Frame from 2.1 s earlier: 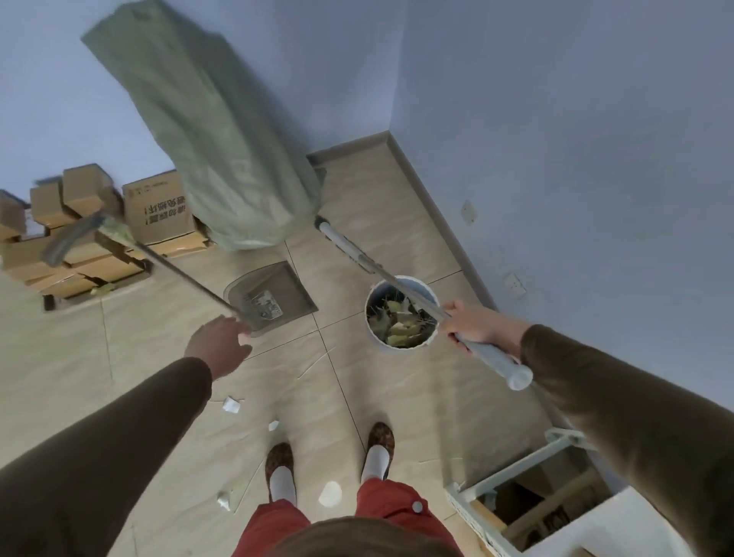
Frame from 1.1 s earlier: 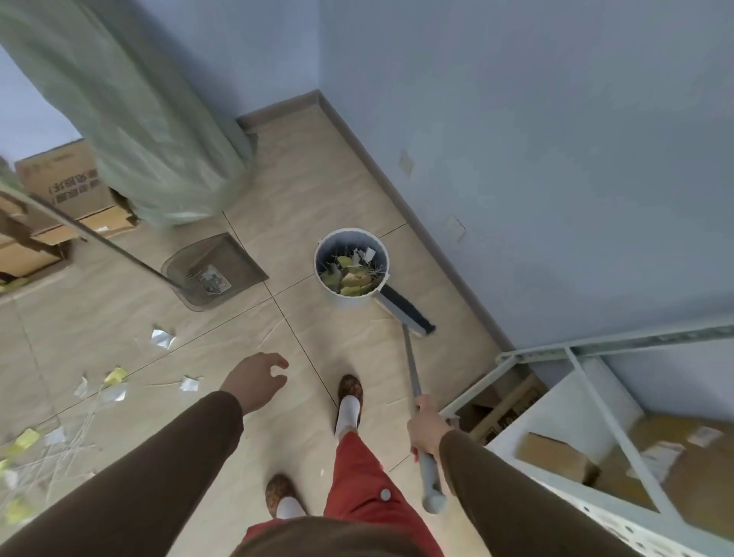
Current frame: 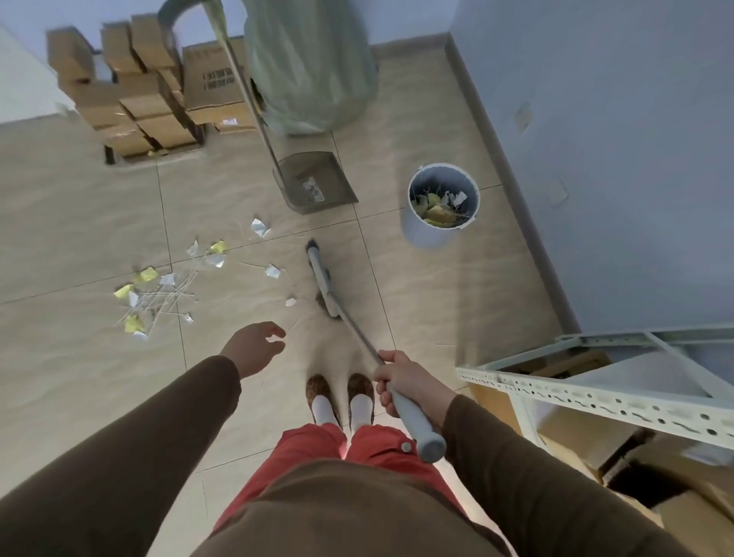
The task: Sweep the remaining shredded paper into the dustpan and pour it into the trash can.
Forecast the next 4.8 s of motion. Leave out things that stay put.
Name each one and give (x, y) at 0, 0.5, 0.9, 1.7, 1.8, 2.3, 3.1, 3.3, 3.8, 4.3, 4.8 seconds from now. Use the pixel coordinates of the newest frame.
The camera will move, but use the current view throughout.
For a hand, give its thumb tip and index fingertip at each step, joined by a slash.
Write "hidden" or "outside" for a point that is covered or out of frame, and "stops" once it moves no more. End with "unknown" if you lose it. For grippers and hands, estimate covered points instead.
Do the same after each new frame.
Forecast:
grey long-handled broom: (350, 325) (407, 367) (214, 418) (277, 260) (252, 267) (152, 273) (38, 320) (28, 280) (45, 223) (78, 295) outside
white and yellow shredded paper: (170, 287) (170, 287) (170, 287) (170, 287) (170, 287) (170, 287) (117, 297) (114, 290) (114, 290) (52, 315) outside
left hand: (279, 345)/(283, 337) (242, 389)/(248, 377) (131, 443)/(141, 429) (96, 372)/(107, 362) (93, 371)/(104, 361) (55, 362)/(70, 351) outside outside outside outside outside
right hand: (379, 379)/(377, 356) (394, 416)/(405, 394) (207, 473)/(215, 453) (256, 294)/(276, 275) (230, 312)/(251, 290) (174, 336)/(181, 310) (69, 394)/(76, 367) (60, 342)/(65, 318) (87, 253)/(87, 244) (141, 314)/(124, 308) outside

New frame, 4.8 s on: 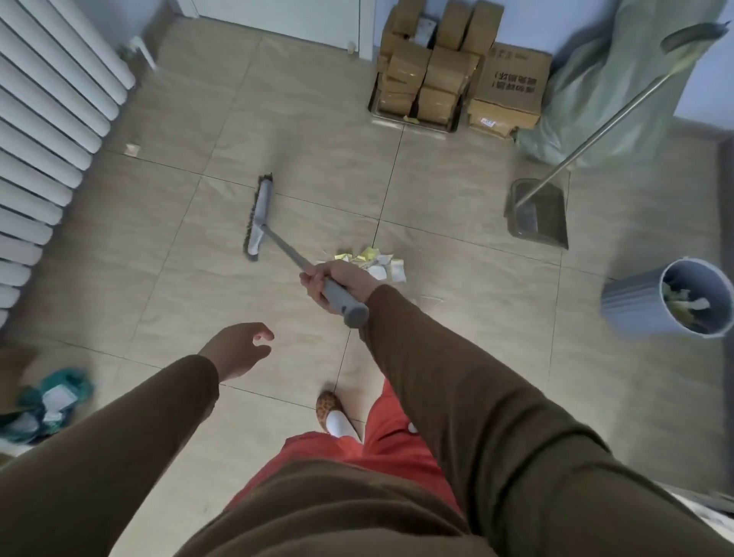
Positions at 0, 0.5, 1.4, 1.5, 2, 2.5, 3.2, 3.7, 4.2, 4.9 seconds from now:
grey long-handled broom: (289, 251) (414, 335) (551, 433) (563, 408) (619, 482) (657, 465) (689, 370) (501, 251) (597, 287) (730, 200)
white and yellow shredded paper: (374, 265) (418, 293) (423, 267) (423, 267) (423, 267) (423, 267) (423, 267) (423, 267) (485, 284) (481, 285)
left hand: (265, 348)/(270, 339) (312, 384)/(315, 374) (429, 432)/(427, 418) (432, 432)/(429, 418) (433, 440)/(432, 426) (426, 441)/(425, 427) (507, 368)/(502, 356) (451, 328)/(449, 319) (472, 292)/(470, 286) (723, 67)/outside
right hand: (310, 280)/(308, 279) (435, 359)/(431, 363) (606, 440)/(583, 428) (624, 413)/(601, 399) (719, 539)/(682, 508) outside/(705, 485) outside/(722, 386) (516, 265)/(511, 266) (616, 317)/(612, 319) outside

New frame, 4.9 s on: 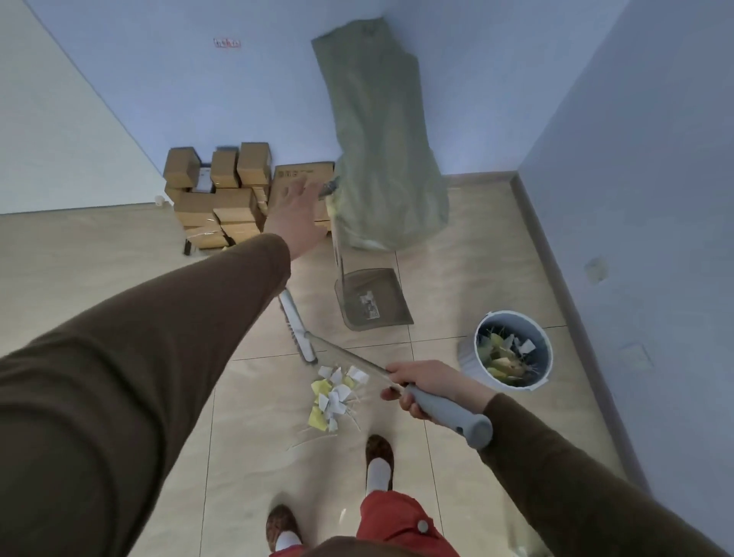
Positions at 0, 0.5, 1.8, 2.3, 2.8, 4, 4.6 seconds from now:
grey long-handled broom: (356, 359) (378, 343) (368, 504) (371, 498) (387, 449) outside (324, 524)
translucent long-handled dustpan: (370, 299) (370, 300) (232, 494) (241, 489) (296, 436) (299, 446) (264, 476)
white and yellow shredded paper: (333, 396) (333, 396) (333, 396) (333, 396) (333, 396) (287, 487) (245, 528)
left hand: (322, 230)/(319, 185) (349, 252)/(339, 252) outside outside (165, 542)/(163, 540) outside outside
right hand: (389, 375)/(385, 380) (405, 356)/(403, 362) (390, 539)/(381, 533) (395, 532)/(386, 525) (400, 490)/(395, 482) outside outside/(344, 548)

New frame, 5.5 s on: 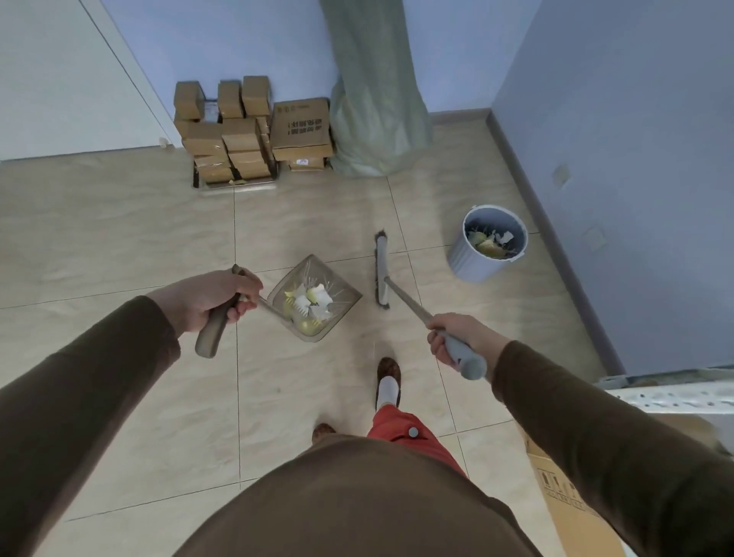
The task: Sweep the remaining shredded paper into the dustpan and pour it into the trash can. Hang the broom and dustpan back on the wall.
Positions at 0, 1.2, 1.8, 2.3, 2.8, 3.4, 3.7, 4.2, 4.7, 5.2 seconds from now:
grey long-handled broom: (407, 300) (536, 357) (542, 357) (552, 342) (554, 241) outside outside outside outside outside
translucent long-handled dustpan: (309, 299) (590, 177) (613, 165) (652, 136) (497, 143) (449, 66) (501, 23) outside outside outside
white and yellow shredded paper: (309, 303) (537, 206) (539, 232) (490, 237) (490, 237) (490, 237) (490, 237) hidden hidden hidden
left hand: (255, 302)/(259, 290) (460, 279)/(480, 272) (471, 275)/(486, 263) (483, 253)/(502, 239) (448, 117)/(452, 124) outside outside outside outside outside
right hand: (427, 328)/(432, 331) (523, 373)/(523, 375) (529, 377)/(529, 381) (535, 349)/(536, 351) (546, 248)/(536, 261) outside outside outside outside outside

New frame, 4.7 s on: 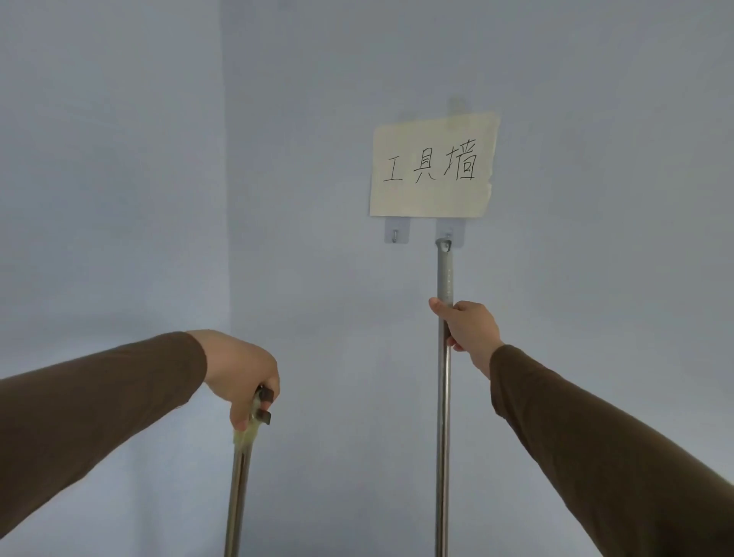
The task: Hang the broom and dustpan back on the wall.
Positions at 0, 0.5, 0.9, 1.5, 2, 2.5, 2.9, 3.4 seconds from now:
grey long-handled broom: (443, 425) (418, 372) (426, 367) (412, 423) (418, 385) stops
translucent long-handled dustpan: (236, 511) (290, 447) (308, 434) (306, 495) (304, 552) (339, 427) (341, 403) (348, 400)
left hand: (245, 429)/(255, 413) (292, 396)/(300, 386) (305, 374)/(313, 365) unknown
right hand: (434, 297)/(444, 323) (424, 291)/(432, 315) (426, 296)/(442, 318) (412, 345)/(437, 364) (315, 388)/(324, 396) (357, 345)/(354, 353) (374, 320)/(370, 319) (376, 323)/(377, 325)

